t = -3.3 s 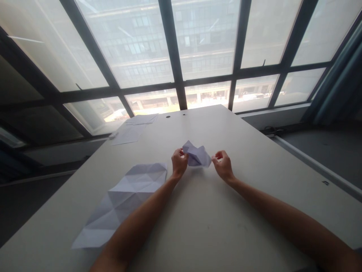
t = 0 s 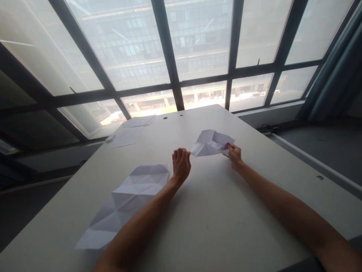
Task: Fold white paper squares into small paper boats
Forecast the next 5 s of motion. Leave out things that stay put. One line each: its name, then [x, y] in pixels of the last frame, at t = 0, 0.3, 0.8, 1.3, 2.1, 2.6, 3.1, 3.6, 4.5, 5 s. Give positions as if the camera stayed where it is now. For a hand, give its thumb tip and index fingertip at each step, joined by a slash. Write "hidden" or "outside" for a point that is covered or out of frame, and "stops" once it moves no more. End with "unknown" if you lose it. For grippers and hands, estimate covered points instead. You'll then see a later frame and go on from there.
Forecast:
white paper folded into a boat: [212, 144] [209, 153] [209, 160] [209, 159] [209, 157] [209, 168] [217, 186] [219, 180] [212, 175] [214, 172]
left hand: [189, 155]/[191, 156] [187, 151]/[189, 147] [194, 153]/[200, 153] [199, 159]/[198, 152] [187, 150]/[189, 153] [200, 162]/[200, 158] [214, 185]/[219, 175] [205, 171]/[200, 157] [206, 172]/[203, 159] [206, 171]/[199, 156]
right hand: [226, 142]/[224, 146] [222, 144]/[220, 147] [217, 147]/[215, 150] [216, 146]/[215, 151] [227, 143]/[227, 146] [229, 157]/[230, 144] [203, 168]/[198, 160] [209, 161]/[213, 150] [204, 161]/[202, 155] [216, 157]/[215, 149]

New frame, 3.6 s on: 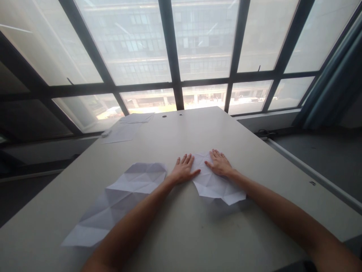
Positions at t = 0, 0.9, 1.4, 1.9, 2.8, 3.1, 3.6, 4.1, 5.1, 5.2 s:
white paper folded into a boat: [214, 181] [207, 177] [210, 173] [209, 172] [206, 167] [204, 164] [200, 158] [204, 166] stops
left hand: [200, 172]/[196, 158] [202, 173]/[199, 160] [201, 172]/[195, 157] [199, 168]/[197, 158] [195, 165]/[197, 163] [192, 158]/[192, 162] [184, 151]/[185, 155] [200, 168]/[201, 161] [193, 164]/[193, 156] [192, 163]/[193, 156]
right hand: [205, 162]/[210, 152] [200, 162]/[199, 155] [212, 158]/[212, 151] [212, 161]/[211, 154] [211, 165]/[208, 161] [213, 157]/[214, 158] [213, 154]/[214, 149] [211, 161]/[213, 149] [212, 161]/[212, 153] [214, 160]/[214, 152]

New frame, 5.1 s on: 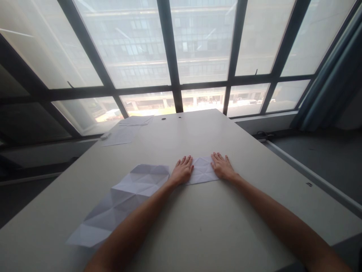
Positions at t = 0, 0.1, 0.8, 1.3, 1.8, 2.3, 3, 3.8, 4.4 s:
white paper folded into a boat: [203, 170] [203, 170] [205, 170] [207, 173] [205, 174] [204, 173] [202, 179] [207, 170] [206, 169]
left hand: [193, 166]/[193, 158] [192, 165]/[193, 158] [205, 181]/[203, 163] [206, 186]/[207, 166] [205, 178]/[206, 166] [205, 178]/[206, 159] [196, 160]/[200, 171] [201, 169]/[204, 166] [203, 174]/[203, 164]
right hand: [212, 163]/[212, 155] [214, 162]/[213, 154] [214, 162]/[212, 157] [212, 162]/[213, 160] [211, 167]/[216, 166] [220, 151]/[208, 157] [210, 159]/[208, 152] [215, 160]/[216, 151] [215, 159]/[213, 152]

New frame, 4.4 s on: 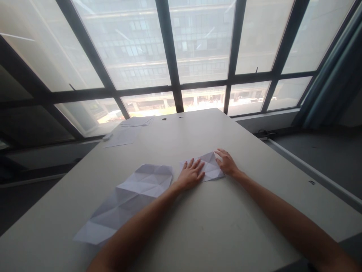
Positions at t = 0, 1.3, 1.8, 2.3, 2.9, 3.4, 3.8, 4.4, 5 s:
white paper folded into a boat: [207, 168] [201, 172] [201, 174] [206, 173] [202, 174] [199, 172] [199, 171] [203, 173] [205, 173]
left hand: [204, 173]/[204, 163] [197, 168]/[198, 160] [200, 171]/[202, 161] [206, 172]/[202, 159] [203, 171]/[203, 160] [194, 166]/[191, 158] [193, 165]/[188, 156] [201, 172]/[207, 164] [202, 174]/[207, 163]
right hand: [216, 158]/[214, 152] [207, 175]/[201, 169] [202, 173]/[200, 162] [214, 191]/[212, 173] [204, 170]/[200, 160] [204, 171]/[202, 161] [207, 170]/[205, 160] stops

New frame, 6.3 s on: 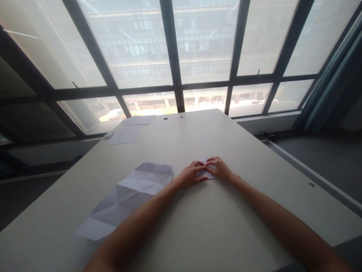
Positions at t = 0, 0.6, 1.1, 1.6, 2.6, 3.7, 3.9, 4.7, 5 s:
white paper folded into a boat: [206, 169] [206, 168] [207, 167] [205, 163] [204, 162] [206, 169] [207, 168] [203, 170] [203, 169]
left hand: [206, 178]/[210, 169] [201, 166]/[205, 163] [204, 172]/[210, 164] [201, 171]/[201, 160] [198, 164]/[198, 164] [206, 172]/[207, 163] [205, 174]/[207, 163] [199, 167]/[190, 159] [198, 166]/[193, 158]
right hand: [207, 167]/[205, 166] [214, 168]/[210, 168] [210, 167]/[206, 165] [207, 171]/[206, 158] [211, 163]/[210, 163] [214, 163]/[214, 162] [212, 164]/[209, 159] [211, 167]/[211, 159] [211, 166]/[212, 163]

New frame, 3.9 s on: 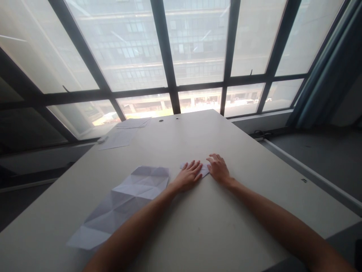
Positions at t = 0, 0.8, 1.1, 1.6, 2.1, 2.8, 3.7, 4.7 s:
white paper folded into a boat: [204, 169] [200, 171] [200, 170] [203, 169] [202, 170] [198, 164] [200, 167] [199, 160]
left hand: [202, 175]/[203, 164] [196, 168]/[187, 160] [195, 168]/[190, 159] [200, 167]/[203, 169] [201, 171]/[203, 170] [195, 167]/[196, 164] [197, 164]/[199, 157] [190, 158]/[195, 158]
right hand: [208, 165]/[205, 160] [208, 167]/[207, 160] [208, 167]/[208, 164] [207, 174]/[205, 169] unknown

